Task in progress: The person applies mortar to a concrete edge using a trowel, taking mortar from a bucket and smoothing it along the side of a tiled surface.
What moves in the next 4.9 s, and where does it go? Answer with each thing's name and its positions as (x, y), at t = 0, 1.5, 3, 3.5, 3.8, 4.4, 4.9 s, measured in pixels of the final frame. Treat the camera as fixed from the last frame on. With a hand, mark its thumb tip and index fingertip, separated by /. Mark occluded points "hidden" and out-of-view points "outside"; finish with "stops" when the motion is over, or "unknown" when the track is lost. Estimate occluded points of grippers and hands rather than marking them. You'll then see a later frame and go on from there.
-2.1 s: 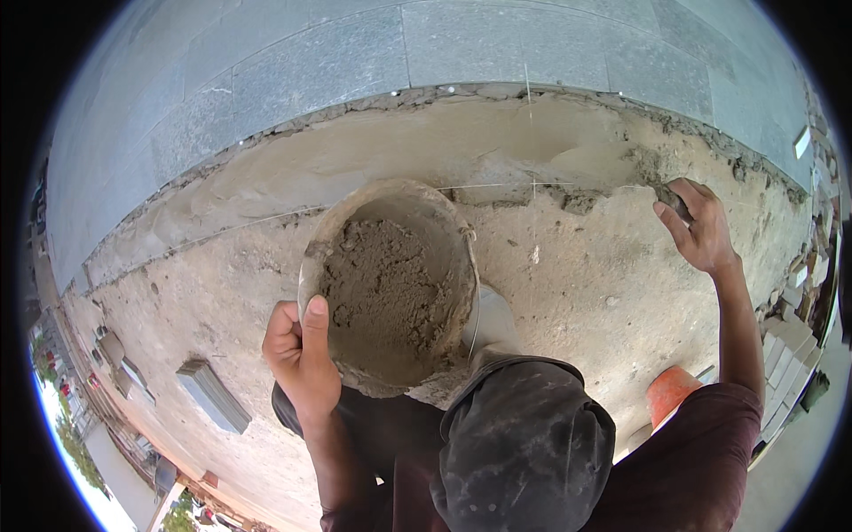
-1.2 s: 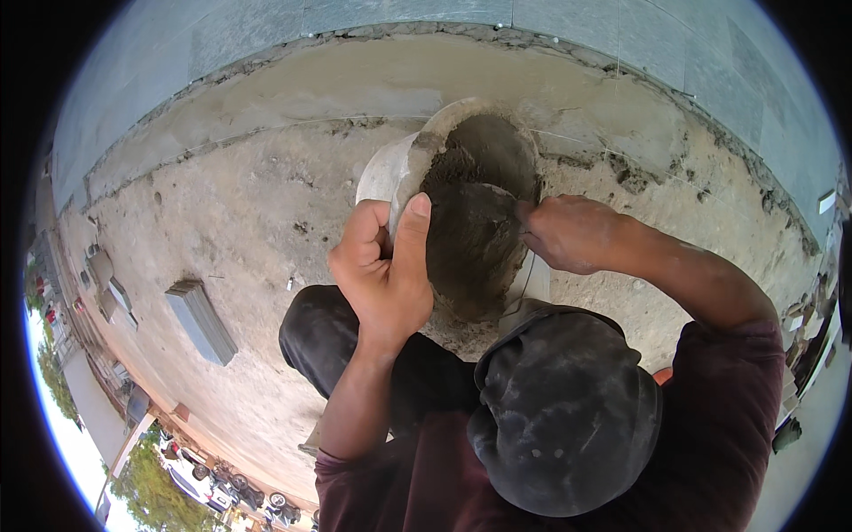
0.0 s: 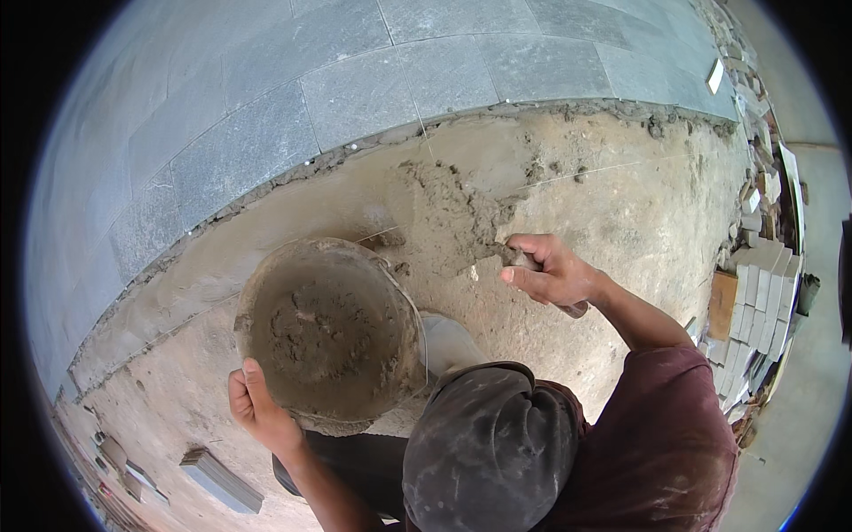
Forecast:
mortar-coated bucket: (330, 332) (326, 333) (315, 341) (306, 351) (311, 339) (332, 329) (335, 347)
wooden-handled trowel: (482, 239) (563, 159) (324, 321) (315, 308) (307, 272) (324, 276) (377, 325)
left hand: (244, 362)/(262, 393) (244, 358)/(261, 389) (250, 325)/(255, 360) (246, 316)/(247, 351) (252, 297)/(254, 332) (272, 288)/(280, 319) (293, 345)/(301, 365)
right hand: (502, 274)/(517, 272) (577, 192)/(589, 188) (386, 348)/(375, 325) (395, 302)/(351, 288) (395, 271)/(344, 256) (402, 273)/(352, 249) (431, 332)/(435, 323)

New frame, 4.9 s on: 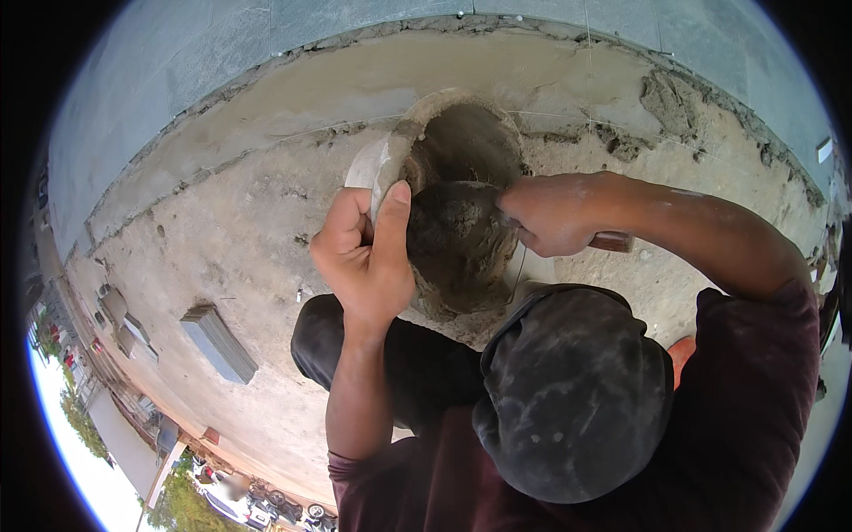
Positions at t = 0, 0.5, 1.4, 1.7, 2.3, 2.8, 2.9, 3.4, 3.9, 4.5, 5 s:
mortar-coated bucket: (450, 206) (442, 210) (413, 195) (412, 196) (415, 191) (417, 202) (420, 200) (420, 196) (421, 197) (421, 194) (409, 191)
wooden-handled trowel: (477, 206) (445, 248) (682, 161) (697, 141) (692, 142) (490, 170) (474, 171) (444, 212) (434, 170) (424, 202) (464, 180)
left hand: (397, 188)/(396, 216) (364, 204)/(371, 235) (286, 195)/(305, 227) (288, 194)/(304, 227) (300, 191)/(315, 222) (339, 147)/(329, 196) (342, 142)/(332, 192) (332, 138)/(316, 185) (342, 135)/(321, 182) (349, 126)/(320, 175) (342, 109)/(323, 152)
right hand: (536, 234)/(539, 227) (482, 274)/(492, 280) (685, 218)/(677, 205) (697, 192)/(703, 188) (692, 197)/(700, 181) (553, 223)/(565, 205) (514, 225)/(534, 217) (527, 229)/(484, 196) (531, 205)/(490, 167) (516, 214)/(475, 185) (557, 218)/(547, 189)

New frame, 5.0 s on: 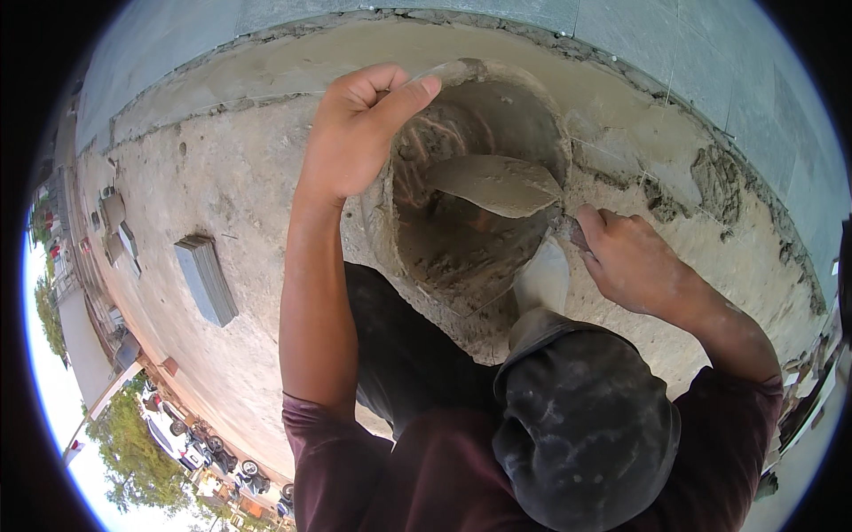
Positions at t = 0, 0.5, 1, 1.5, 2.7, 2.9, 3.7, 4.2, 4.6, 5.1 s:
mortar-coated bucket: (469, 184) (463, 182) (458, 187) (458, 183) (478, 189) (470, 189) (489, 179) (494, 176) (500, 180) (519, 189)
wooden-handled trowel: (513, 190) (577, 182) (555, 269) (539, 273) (506, 235) (499, 168) (500, 213) (505, 161) (524, 186) (534, 220)
left hand: (429, 81)/(394, 116) (462, 50)/(424, 85) (453, 71)/(403, 107) (442, 78)/(415, 111) (449, 84)/(412, 121) (460, 79)/(419, 115) (464, 74)/(432, 109) (460, 73)/(424, 111) (443, 90)/(410, 136) (485, 108)/(451, 152)
right hand: (590, 254)/(589, 224) (615, 248)/(624, 224) (614, 230)/(606, 220) (602, 215)/(594, 209) (596, 254)/(595, 234) (576, 213)/(588, 208) (544, 246)/(569, 262) (542, 216)/(564, 239) (554, 235)/(571, 254) (564, 246)/(572, 236)

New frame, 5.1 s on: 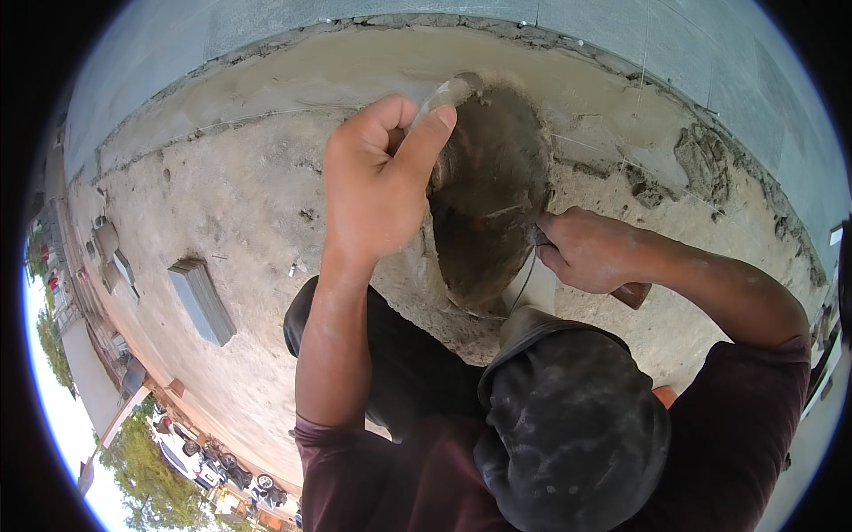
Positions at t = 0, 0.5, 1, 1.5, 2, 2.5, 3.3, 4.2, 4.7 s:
mortar-coated bucket: (485, 193) (500, 199) (495, 197) (450, 185) (438, 186) stops
wooden-handled trowel: (513, 219) (505, 192) (474, 239) (543, 198) (729, 206) (716, 205) (729, 215) (721, 184) (705, 169)
left hand: (442, 113)/(411, 163) (469, 134)/(439, 178) (442, 129)/(414, 176) (351, 107)/(343, 151) (318, 121)/(323, 152) (324, 124)/(321, 165) (319, 126)/(314, 167) (322, 116)/(318, 156) (318, 129)/(311, 170)
right hand: (545, 244)/(553, 231) (568, 233)/(559, 211) (520, 267)/(534, 263) (597, 286)/(586, 273) (715, 267)/(730, 254) (717, 275)/(727, 257) (737, 282)/(744, 264) (747, 224)/(756, 242) (732, 197)/(743, 212)

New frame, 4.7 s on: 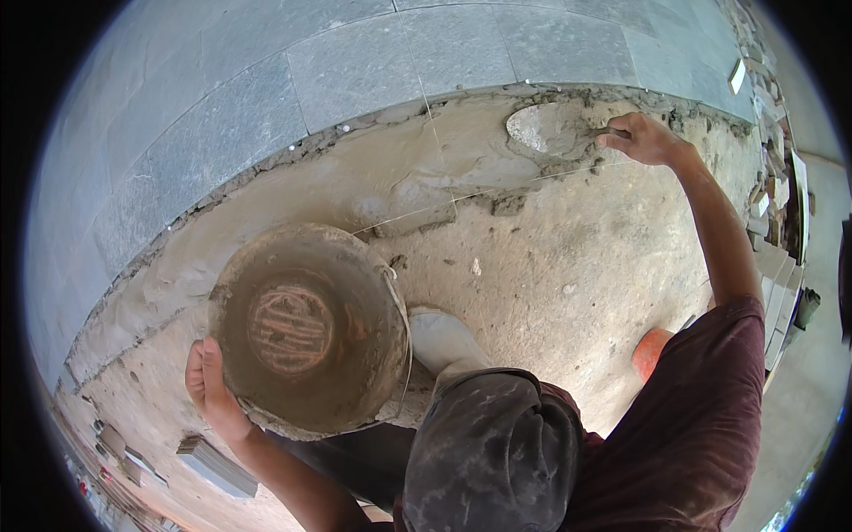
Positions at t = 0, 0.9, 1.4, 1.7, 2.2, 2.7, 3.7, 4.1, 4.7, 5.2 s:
wooden-handled trowel: (559, 130) (580, 135) (616, 134) (564, 127) (629, 141) (566, 130) (553, 170) (604, 171) (604, 179) (558, 153)
right hand: (599, 140)/(621, 142) (623, 147)/(648, 162) (648, 142)/(670, 154) (610, 137)/(635, 149) (657, 158)/(676, 176) (611, 155)/(638, 175) (588, 205)/(602, 222) (622, 205)/(629, 226) (621, 214)/(631, 231) (582, 191)/(599, 208)

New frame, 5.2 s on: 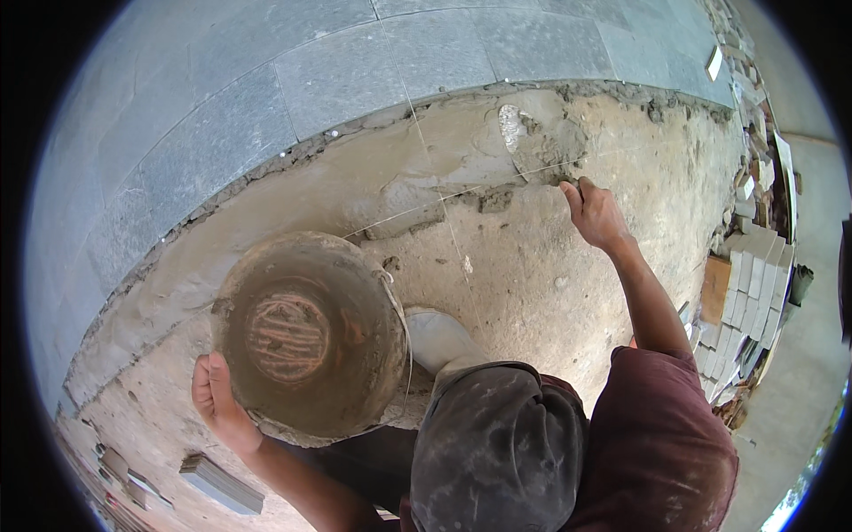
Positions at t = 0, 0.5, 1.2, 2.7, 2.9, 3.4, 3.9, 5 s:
wooden-handled trowel: (541, 150) (543, 147) (529, 175) (508, 223) (523, 233) (542, 226) (548, 198) (569, 212)
right hand: (566, 185)/(584, 201) (568, 177)/(584, 193) (565, 207)/(580, 224) (523, 237)/(492, 249) (545, 255)/(523, 283) (577, 255)/(587, 246) (584, 226)/(589, 210) (604, 245)/(613, 236)

